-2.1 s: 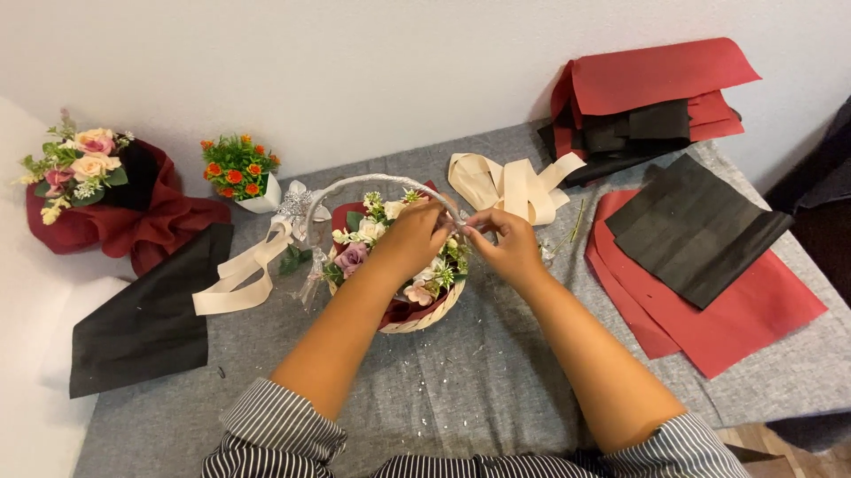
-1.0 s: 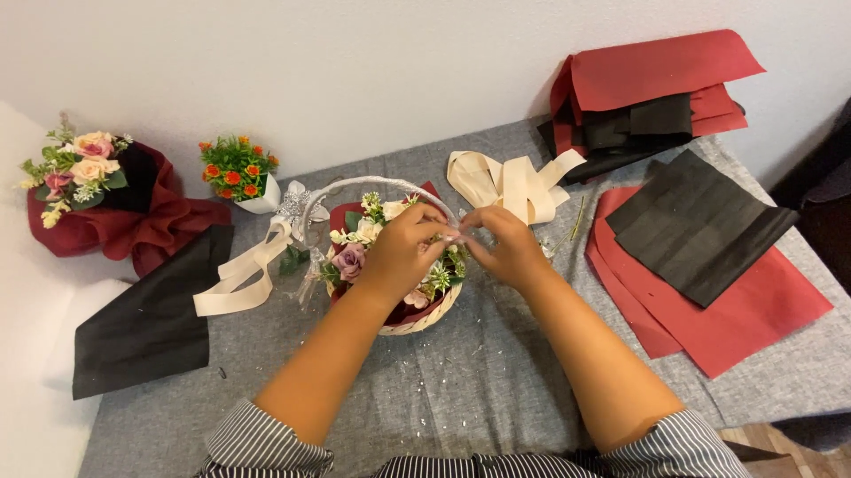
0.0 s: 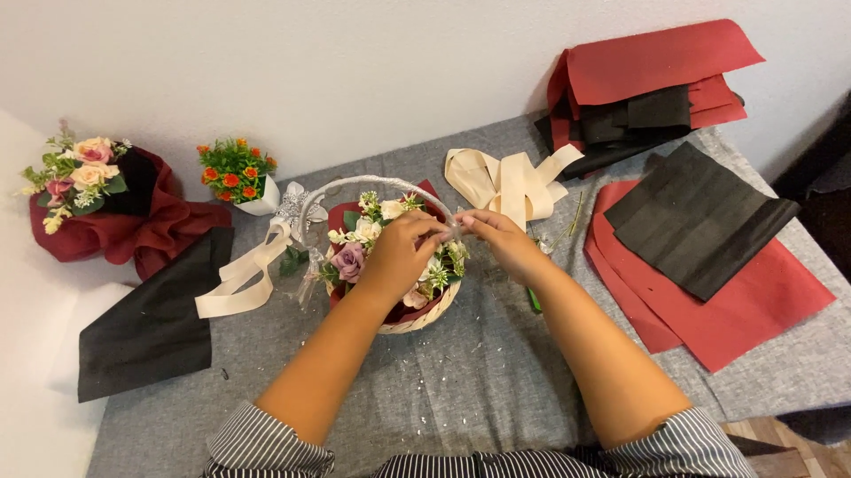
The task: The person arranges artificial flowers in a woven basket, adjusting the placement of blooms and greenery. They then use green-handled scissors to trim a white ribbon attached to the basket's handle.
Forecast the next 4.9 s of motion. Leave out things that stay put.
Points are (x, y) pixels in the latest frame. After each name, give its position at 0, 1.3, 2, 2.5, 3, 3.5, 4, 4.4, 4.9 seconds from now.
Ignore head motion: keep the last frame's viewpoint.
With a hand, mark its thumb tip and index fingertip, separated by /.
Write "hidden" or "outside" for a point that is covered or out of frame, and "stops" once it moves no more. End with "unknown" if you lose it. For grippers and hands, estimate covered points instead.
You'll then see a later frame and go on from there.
sheer white handle ribbon: (453, 226) (458, 229) (462, 244) (455, 226) (453, 226) (462, 222) (465, 217) stops
left hand: (443, 236)/(447, 233) (454, 243)/(455, 232) (457, 242)/(454, 210) (447, 230)/(445, 220) (450, 234)/(453, 223) (468, 221)/(467, 208) (464, 222)/(457, 204) (463, 218)/(453, 204) (440, 227)/(445, 219)
right hand: (470, 217)/(451, 216) (465, 232)/(464, 233) (502, 208)/(492, 227) (459, 226)/(451, 211) (454, 232)/(455, 228) (463, 226)/(473, 235) (469, 221)/(477, 229) (470, 222)/(472, 219) (467, 219)/(469, 213)

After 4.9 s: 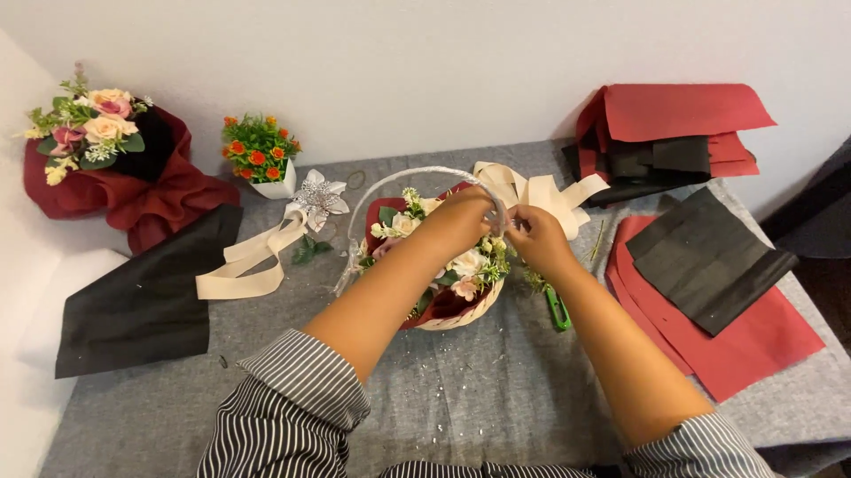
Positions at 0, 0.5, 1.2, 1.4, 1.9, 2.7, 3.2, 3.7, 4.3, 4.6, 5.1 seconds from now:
left hand: (487, 231)/(490, 224) (488, 231)/(488, 220) (484, 226)/(483, 220) (490, 226)/(484, 225) (483, 230)/(478, 223) (502, 234)/(506, 229) (496, 237)/(488, 225) (494, 234)/(486, 208) (498, 236)/(477, 209) (495, 238)/(500, 221) (487, 240)/(492, 234)
right hand: (502, 228)/(504, 223) (494, 233)/(498, 226) (497, 232)/(498, 227) (508, 227)/(507, 199) (505, 236)/(507, 234) (499, 230)/(502, 229) (511, 211)/(509, 207) (514, 212)/(508, 215) (506, 227)/(508, 235) (509, 231)/(513, 239) (513, 234)/(513, 233)

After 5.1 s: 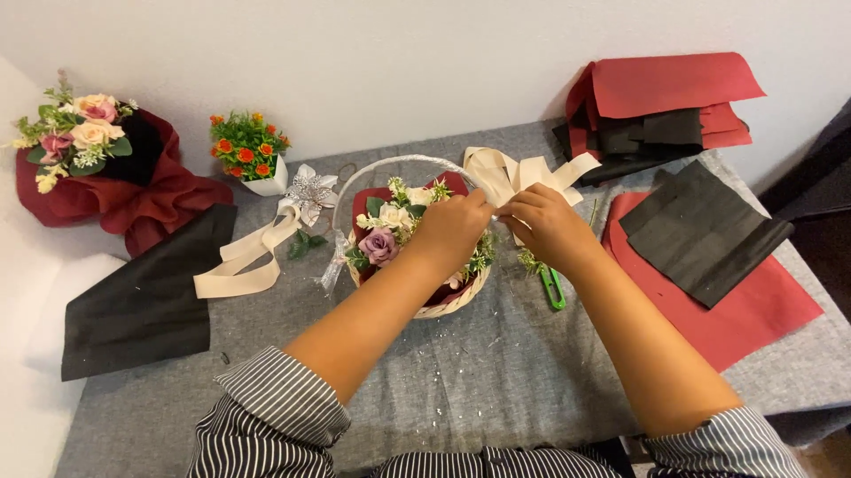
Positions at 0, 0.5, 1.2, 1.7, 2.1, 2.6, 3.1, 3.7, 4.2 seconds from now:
left hand: (477, 227)/(481, 220) (483, 224)/(484, 219) (485, 220)/(482, 221) (491, 223)/(489, 221) (492, 227)/(489, 221) (486, 214)/(485, 213) (493, 205)/(484, 204) (488, 218)/(484, 204) (495, 229)/(490, 204)
right hand: (502, 219)/(502, 218) (500, 212)/(501, 211) (489, 233)/(490, 225) (491, 230)/(487, 224) (491, 235)/(490, 231) (490, 224)/(490, 222) (493, 232)/(488, 231) (493, 229)/(491, 222) (498, 232)/(496, 230)

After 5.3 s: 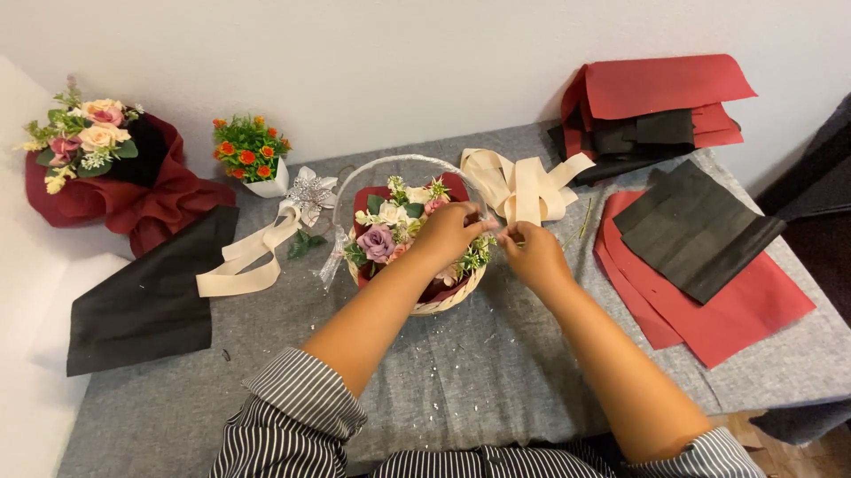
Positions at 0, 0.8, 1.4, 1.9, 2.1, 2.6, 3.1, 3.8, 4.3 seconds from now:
sheer white handle ribbon: (493, 228) (488, 212) (474, 193) (468, 177) (470, 178) (374, 160) (417, 157) (338, 229) (387, 161)
left hand: (495, 224)/(479, 215) (489, 206)/(479, 201) (415, 202)/(415, 194) (345, 205)/(339, 185) (345, 203)/(336, 187) (340, 220)/(333, 209) (352, 242)/(342, 234) (352, 246)/(338, 238) (351, 246)/(340, 242)
right hand: (502, 240)/(502, 241) (495, 225)/(496, 223) (502, 184)/(496, 160) (475, 184)/(473, 174) (475, 186)/(474, 177) (413, 166)/(398, 155) (339, 201)/(334, 207) (339, 204)/(351, 199) (410, 170)/(405, 163)

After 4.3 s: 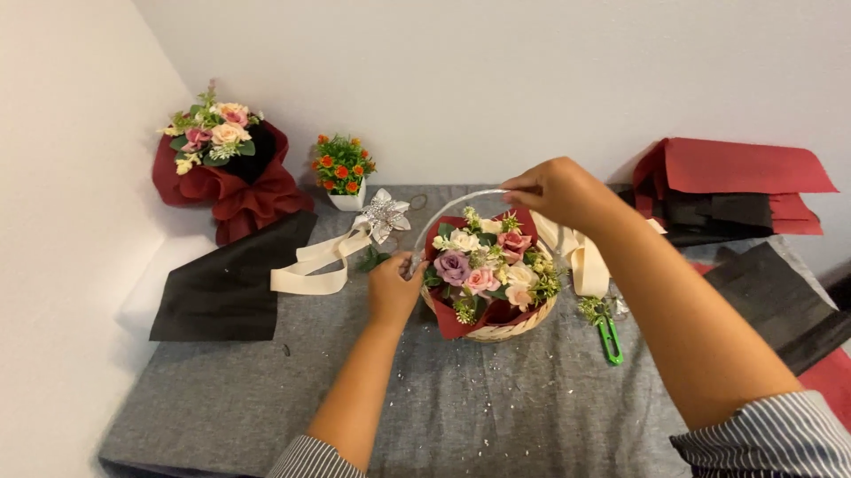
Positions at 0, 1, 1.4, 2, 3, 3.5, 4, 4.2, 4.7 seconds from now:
sheer white handle ribbon: (479, 194) (564, 244) (562, 259) (564, 268) (571, 247) (588, 279) stops
left hand: (429, 266)/(417, 260) (430, 260)/(419, 243) (428, 258)/(418, 245) (426, 260)/(416, 246) (421, 257)/(414, 252) (423, 248)/(405, 223) (406, 300)/(385, 291) (436, 301)/(427, 296) (447, 259)/(440, 253)
right hand: (509, 205)/(502, 198) (558, 256)/(562, 245) (555, 262)/(556, 252) (555, 266)/(557, 261) (552, 240)/(557, 230) (549, 255)/(559, 235) (568, 260)/(565, 247) (559, 272)/(555, 259) (597, 262)/(580, 252)

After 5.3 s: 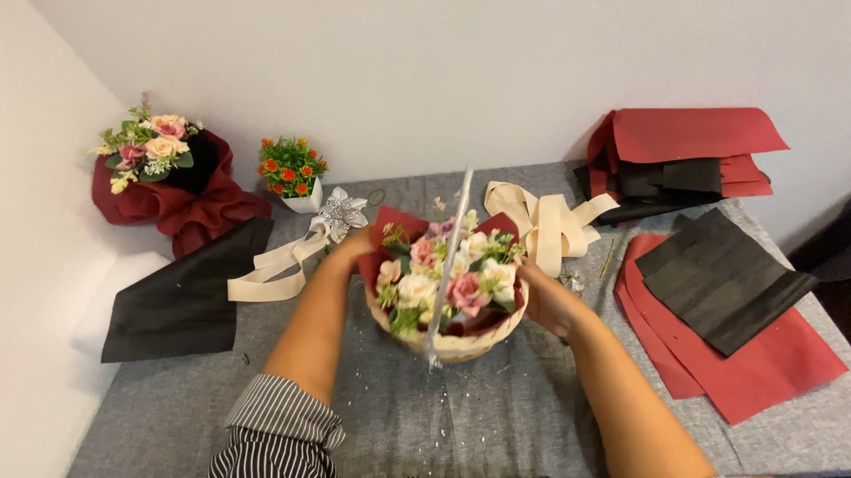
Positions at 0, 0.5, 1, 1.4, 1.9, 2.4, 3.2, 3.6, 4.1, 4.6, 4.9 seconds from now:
woven flower basket: (445, 283) (469, 241) (437, 247) (430, 255) stops
sheer white handle ribbon: (432, 345) (432, 345) (432, 345) (508, 234) (514, 240) (511, 242) (516, 242) (526, 240) (526, 247) (544, 247) (554, 242)
left hand: (388, 215)/(391, 204) (409, 274)/(400, 255) (395, 269)/(375, 253) (362, 262)/(368, 249) (366, 254)/(368, 253) (357, 255)/(361, 256) (346, 252)/(350, 251) (315, 266)/(329, 263) (330, 268)/(344, 269) (527, 242)/(532, 233) (525, 247)/(519, 239)
right hand: (503, 258)/(499, 252) (508, 257)/(529, 242) (472, 291)/(503, 272) (528, 252)/(537, 235) (521, 247)/(517, 262) (525, 247)/(518, 257) (539, 246)/(534, 247) (562, 241)/(553, 234) (536, 254)/(542, 241) (548, 247)/(551, 233) (579, 235)/(578, 233)

